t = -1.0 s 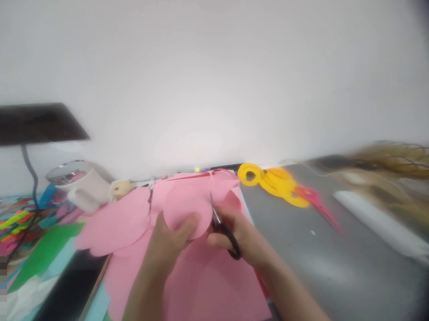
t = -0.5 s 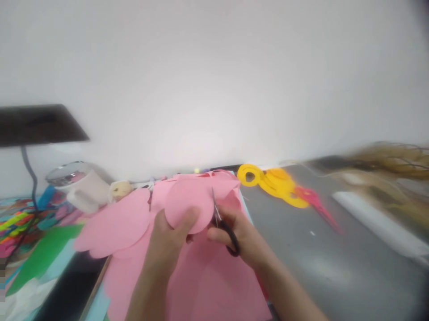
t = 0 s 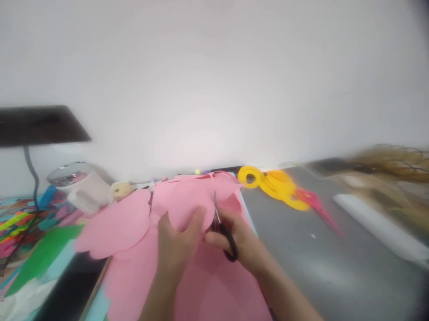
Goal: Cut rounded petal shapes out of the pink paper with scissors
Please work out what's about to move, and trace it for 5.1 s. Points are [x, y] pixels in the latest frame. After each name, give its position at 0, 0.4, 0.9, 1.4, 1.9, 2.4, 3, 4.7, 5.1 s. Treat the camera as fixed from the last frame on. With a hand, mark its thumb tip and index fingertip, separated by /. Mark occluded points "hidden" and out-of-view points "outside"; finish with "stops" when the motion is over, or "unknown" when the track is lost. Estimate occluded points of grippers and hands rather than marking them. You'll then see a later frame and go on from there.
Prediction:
left hand: [201, 205]/[192, 208] [201, 207]/[190, 211] [200, 209]/[183, 210] [199, 208]/[190, 211] [199, 206]/[186, 212] [201, 211]/[186, 213] [201, 211]/[185, 215] [203, 213]/[193, 237] [203, 211]/[195, 232]

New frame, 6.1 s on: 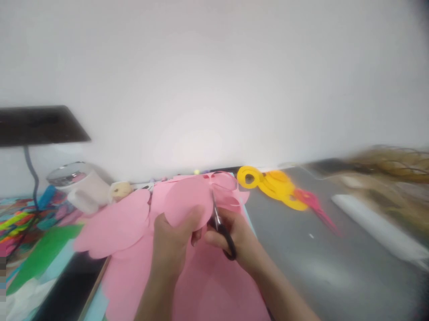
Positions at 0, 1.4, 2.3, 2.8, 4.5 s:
left hand: [203, 207]/[191, 239] [203, 208]/[192, 235] [206, 211]/[199, 236] stops

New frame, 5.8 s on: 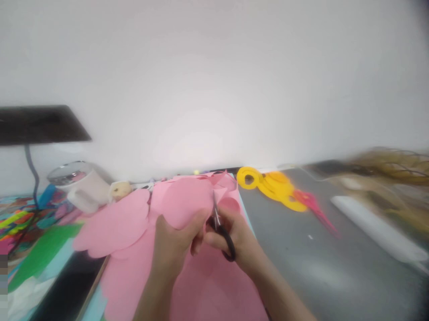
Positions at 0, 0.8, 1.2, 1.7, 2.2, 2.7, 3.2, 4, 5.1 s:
black-handled scissors: [219, 226] [219, 225] [220, 225] [221, 224] [220, 223] [221, 223] [221, 223] [225, 217] [237, 207]
round pink paper petal: [188, 203] [188, 201] [190, 201] [190, 200] [189, 199] [192, 199] [191, 197] [190, 197] [122, 210]
left hand: [204, 212]/[195, 243] [206, 212]/[196, 246] [206, 212]/[196, 246] [205, 212]/[198, 246] [203, 211]/[195, 244] [205, 214]/[194, 243] [201, 211]/[192, 236] [200, 209]/[189, 238] [149, 198]/[152, 206]
right hand: [197, 239]/[207, 228] [198, 238]/[208, 226] [200, 238]/[210, 227] [198, 237]/[209, 230] [202, 237]/[208, 227] [204, 236]/[210, 227] [210, 234]/[209, 225] [210, 223]/[212, 222] [217, 204]/[226, 211]

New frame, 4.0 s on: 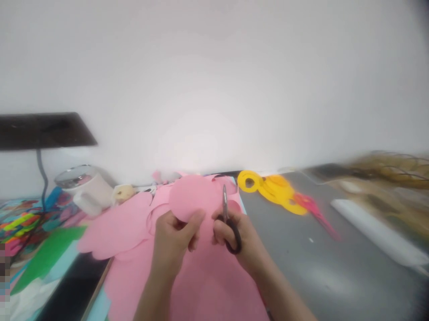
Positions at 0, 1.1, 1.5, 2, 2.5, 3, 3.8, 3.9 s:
black-handled scissors: [227, 219] [239, 209] [245, 210] [251, 213] [251, 211] [213, 235] [219, 225] [219, 226]
round pink paper petal: [193, 200] [128, 211] [120, 224] stops
pink paper sheet with cutouts: [198, 209] [198, 209] [198, 209] [199, 209] [197, 193] [167, 204] [174, 207] [175, 207]
left hand: [203, 211]/[192, 239] [154, 200]/[157, 208] [161, 202]/[153, 200] unknown
right hand: [212, 225]/[214, 224] [219, 207]/[228, 213] [229, 206]/[233, 211] [234, 213]/[239, 215] [229, 206]/[235, 202] [195, 259]/[197, 233] [198, 236]/[209, 229] [200, 238]/[209, 227]

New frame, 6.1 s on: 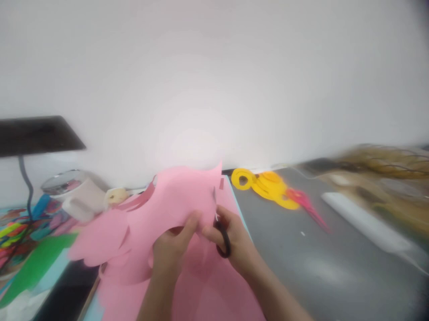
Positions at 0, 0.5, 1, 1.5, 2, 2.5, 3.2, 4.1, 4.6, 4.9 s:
right hand: [197, 231]/[207, 225] [195, 232]/[206, 228] [196, 235]/[208, 228] [195, 237]/[208, 230] [194, 237]/[203, 231] [194, 241]/[206, 226] [194, 240]/[203, 230] [196, 240]/[202, 233] [194, 244]/[206, 230] [195, 246]/[206, 231]

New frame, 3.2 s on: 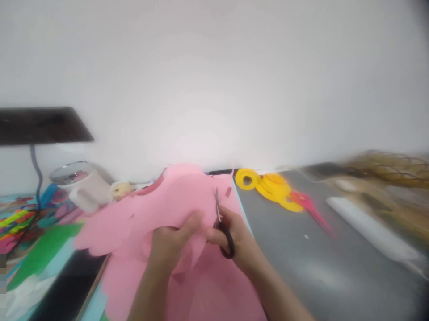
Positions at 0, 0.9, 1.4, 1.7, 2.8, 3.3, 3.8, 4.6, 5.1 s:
black-handled scissors: [221, 223] [217, 224] [219, 223] [218, 224] [228, 214] [217, 220] [224, 220] stops
pink paper sheet with cutouts: [176, 205] [175, 204] [175, 203] [175, 203] hidden [186, 195] stops
left hand: [198, 210]/[191, 218] [194, 207]/[188, 208] [197, 214]/[188, 214] [197, 213]/[188, 213] unknown
right hand: [199, 235]/[207, 226] [200, 235]/[206, 228] [199, 238]/[210, 226] [199, 240]/[210, 227] [210, 217]/[215, 221] [199, 227]/[206, 218] [202, 225]/[210, 223] [204, 222]/[211, 226] [202, 223]/[212, 225]

